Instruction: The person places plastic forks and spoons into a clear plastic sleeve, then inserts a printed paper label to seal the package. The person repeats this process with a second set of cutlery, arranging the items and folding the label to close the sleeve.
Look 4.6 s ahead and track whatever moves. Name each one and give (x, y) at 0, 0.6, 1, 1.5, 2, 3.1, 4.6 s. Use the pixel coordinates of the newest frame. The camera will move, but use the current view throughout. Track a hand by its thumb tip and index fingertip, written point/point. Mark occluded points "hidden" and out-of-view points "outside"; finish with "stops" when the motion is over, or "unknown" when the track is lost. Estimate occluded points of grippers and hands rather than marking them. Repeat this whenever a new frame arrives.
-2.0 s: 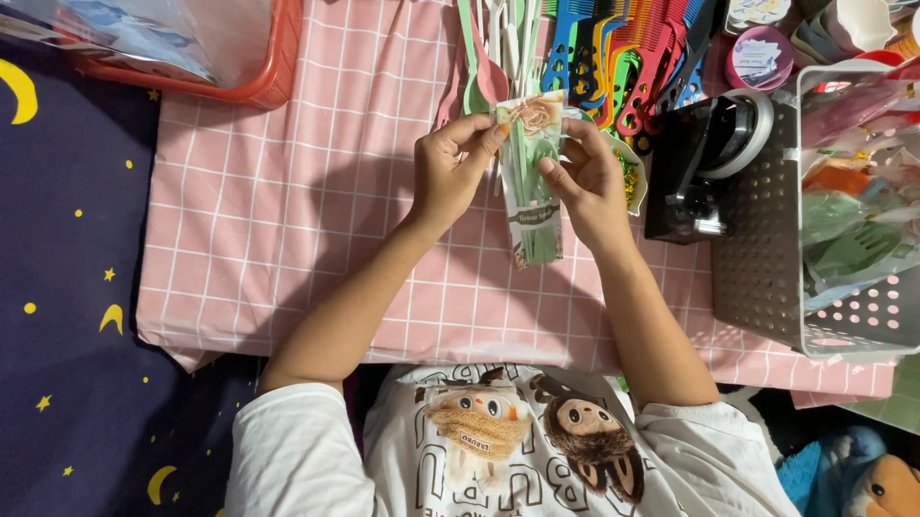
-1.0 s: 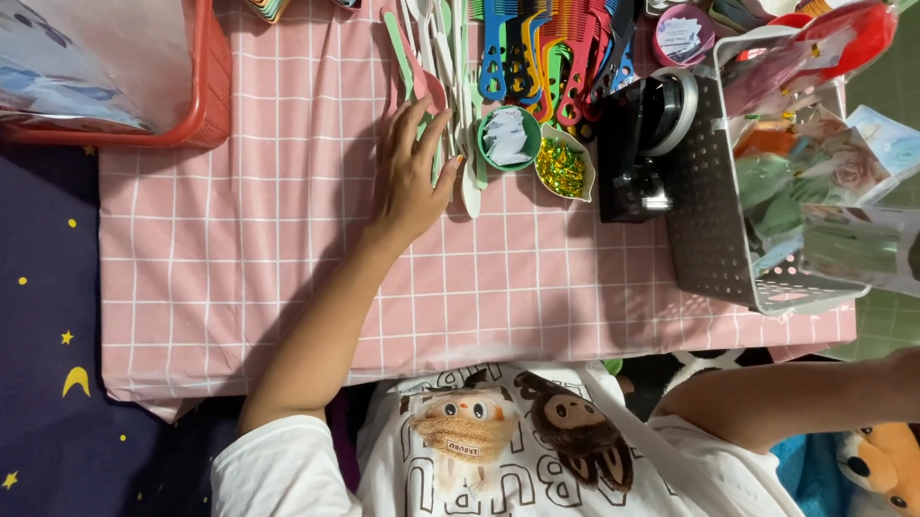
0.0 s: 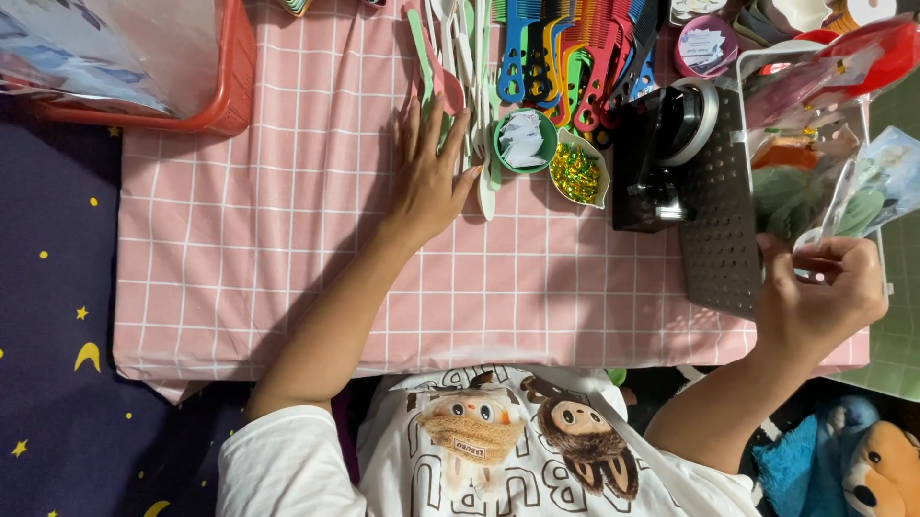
packet of green cutlery with floral label: (822, 201) (797, 217) stops
clear plastic sleeve: hidden hidden hidden hidden (207, 117) (498, 171) (469, 234)
left hand: (479, 167)/(468, 113) (470, 149)/(454, 86) (157, 79)/(154, 6) (42, 25)/(45, 41) (160, 142)/(190, 129) (357, 105)/(343, 62) (448, 158)/(446, 147)
right hand: (800, 261)/(803, 261) (582, 252)/(608, 205) (512, 255)/(527, 201) (506, 259)/(509, 218) (515, 255)/(515, 217) (552, 143)/(543, 144) (501, 158)/(514, 142)

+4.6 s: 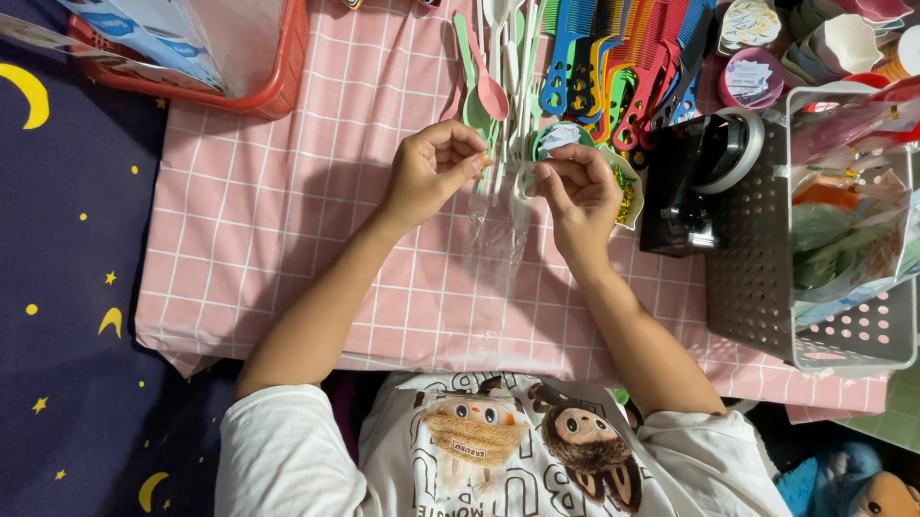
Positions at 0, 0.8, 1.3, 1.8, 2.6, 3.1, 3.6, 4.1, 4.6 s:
clear plastic sleeve: (497, 237) (611, 137) (486, 185) (451, 155) (507, 248) (512, 248) (512, 258) (498, 248) (501, 253)
left hand: (486, 159)/(485, 148) (486, 184)/(504, 135) (454, 149)/(449, 149) (349, 73)/(339, 74) (496, 158)/(494, 150) (506, 177)/(514, 152) (512, 201)/(514, 183) (138, 76)/(155, 61) (86, 77)/(86, 95)
right hand: (539, 165)/(553, 150) (671, 123)/(667, 127) (573, 161)/(614, 97) (530, 185)/(518, 159) (521, 180)/(518, 186) (533, 177)/(545, 130) (527, 185)/(528, 189) (522, 184)/(524, 193) (521, 188)/(526, 197)

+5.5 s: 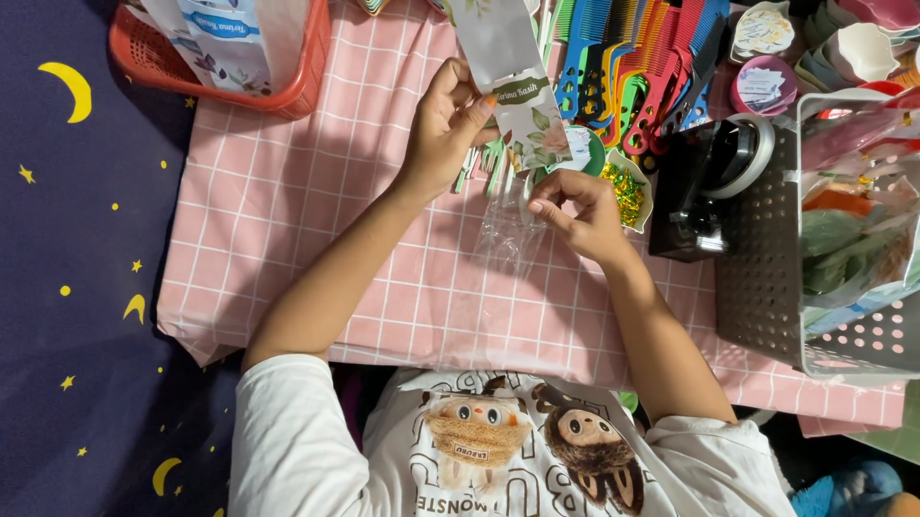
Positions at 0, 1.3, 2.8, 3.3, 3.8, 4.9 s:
clear plastic sleeve: (499, 256) (518, 266) (520, 270) (521, 271) (521, 272) (513, 267)
paper label with peach rose print: (510, 65) (503, 84) (509, 83) (508, 85) (512, 90) (563, 84)
left hand: (496, 99)/(486, 92) (488, 123)/(478, 116) (491, 132)/(480, 126) (490, 131)/(479, 127) (493, 133)/(479, 132) (540, 196)/(525, 139)
right hand: (527, 204)/(534, 209) (535, 198)/(548, 178) (533, 201)/(556, 144) (532, 202)/(556, 145) (533, 203)/(557, 146) (553, 180)/(572, 173)

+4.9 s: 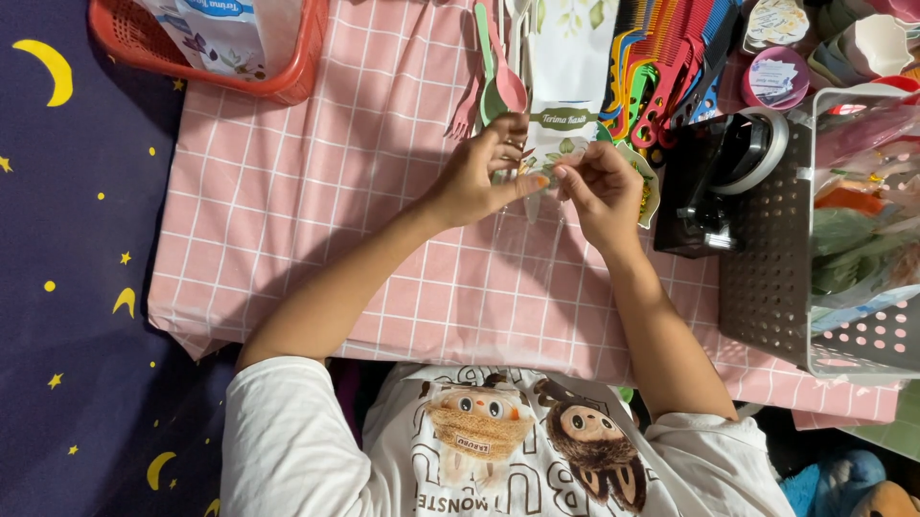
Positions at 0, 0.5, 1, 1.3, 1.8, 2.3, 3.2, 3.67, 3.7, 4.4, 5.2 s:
clear plastic sleeve: (515, 258) (512, 252) (498, 248) (496, 248) (489, 249) (490, 247) (491, 245) (486, 245) (486, 245) (492, 246) (490, 238)
paper label with peach rose print: (569, 69) (606, 60) (668, 64) (711, 99) (694, 118) (674, 118) (667, 112) (665, 115) (665, 115) (619, 115) (617, 129)
left hand: (544, 185)/(530, 126) (542, 171)/(540, 146) (545, 179)/(540, 152) (545, 181)/(545, 166) (539, 171)/(536, 155) (531, 162)/(526, 135) (526, 155)/(519, 126) (526, 154)/(519, 123) (526, 154)/(519, 124) (539, 172)/(535, 137) (543, 173)/(545, 143)
right hand: (556, 169)/(576, 162) (585, 154)/(594, 149) (585, 153)/(620, 131) (607, 151)/(623, 146) (596, 151)/(603, 162) (577, 152)/(582, 157) (581, 156)/(589, 158) (574, 163)/(584, 161) (573, 164)/(584, 161) (592, 152)/(598, 165) (577, 157)/(584, 155)

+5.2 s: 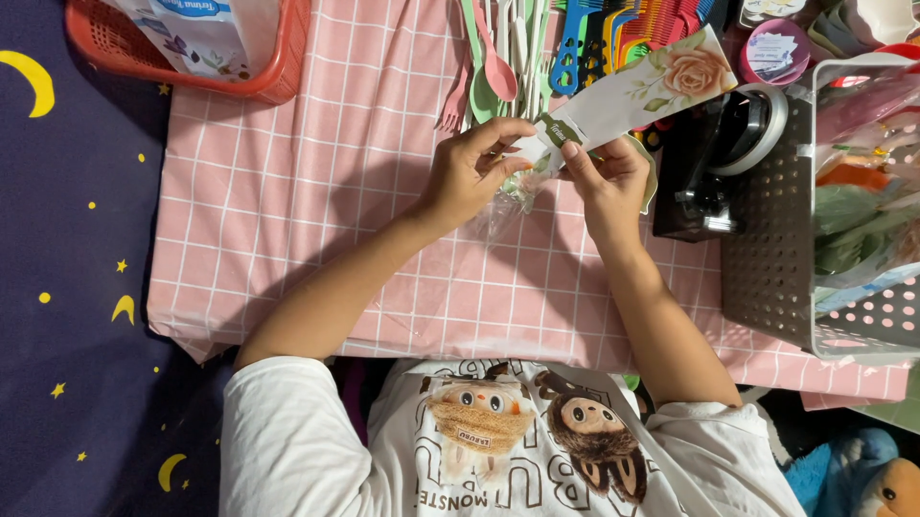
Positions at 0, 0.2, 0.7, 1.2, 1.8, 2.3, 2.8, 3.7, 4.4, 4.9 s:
clear plastic sleeve: (482, 230) (473, 230) (461, 238) (465, 237) (476, 236) (464, 241) (464, 242) (478, 243) (476, 221) (495, 191)
paper label with peach rose print: (607, 112) (598, 115) (575, 118) (561, 143) (566, 146) (559, 148) (564, 147) (555, 158) (557, 143) (590, 91)
left hand: (532, 161)/(532, 130) (527, 153)/(527, 141) (531, 158)/(522, 158) (532, 155)/(522, 155) (531, 156)/(529, 132) (537, 161)/(533, 134) (530, 157)/(535, 133) (529, 164)/(529, 164) (528, 152)/(533, 121) (558, 111)/(558, 80)
right hand: (568, 143)/(576, 141) (558, 152)/(567, 144) (570, 148)/(567, 170) (551, 158)/(559, 170) (564, 140)/(579, 142) (558, 151)/(575, 148) (564, 145)/(578, 142) (578, 150)/(574, 154) (582, 136)/(596, 140) (611, 92)/(621, 91)

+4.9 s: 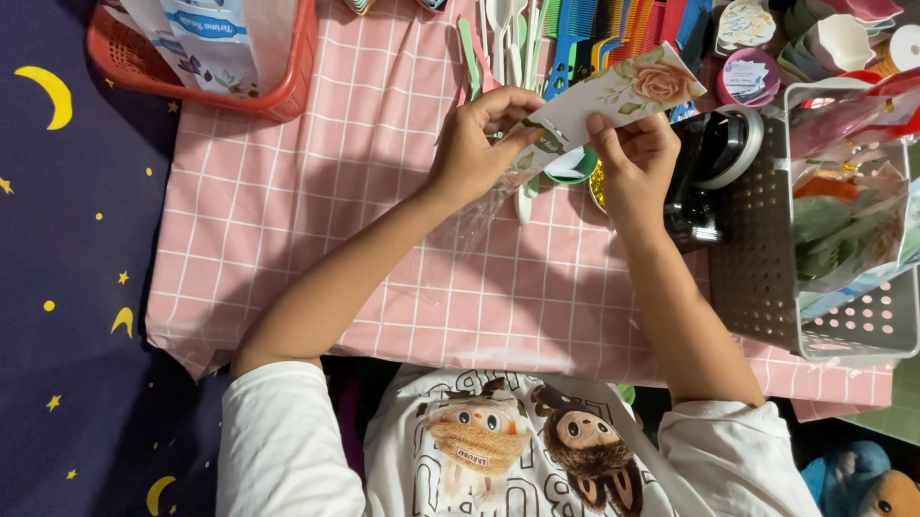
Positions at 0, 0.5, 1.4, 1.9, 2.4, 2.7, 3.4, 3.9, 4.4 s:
clear plastic sleeve: (489, 208) (497, 179) (489, 207) (481, 201) (419, 188) (421, 201) (432, 206) stops
paper label with peach rose print: (575, 118) (574, 82) (529, 131) (510, 136) (423, 110) (424, 124) (441, 129) (443, 135) (446, 137)
pink plastic spoon: (484, 66) (484, 66) (484, 66) (484, 66) (484, 66) (484, 66) (531, 42) outside outside
left hand: (546, 135)/(546, 108) (548, 95)/(543, 63) (525, 119)/(514, 86) (513, 101)/(503, 70) (416, 104)/(394, 60) (414, 112)/(393, 67) (443, 132)/(437, 85) (447, 141)/(436, 87) (452, 149)/(439, 85)
right hand: (594, 118)/(604, 118) (590, 90)/(594, 85) (568, 100)/(571, 95) (538, 116)/(552, 94) (595, 70)/(600, 66) (534, 106)/(518, 96) (573, 51)/(564, 47) outside outside

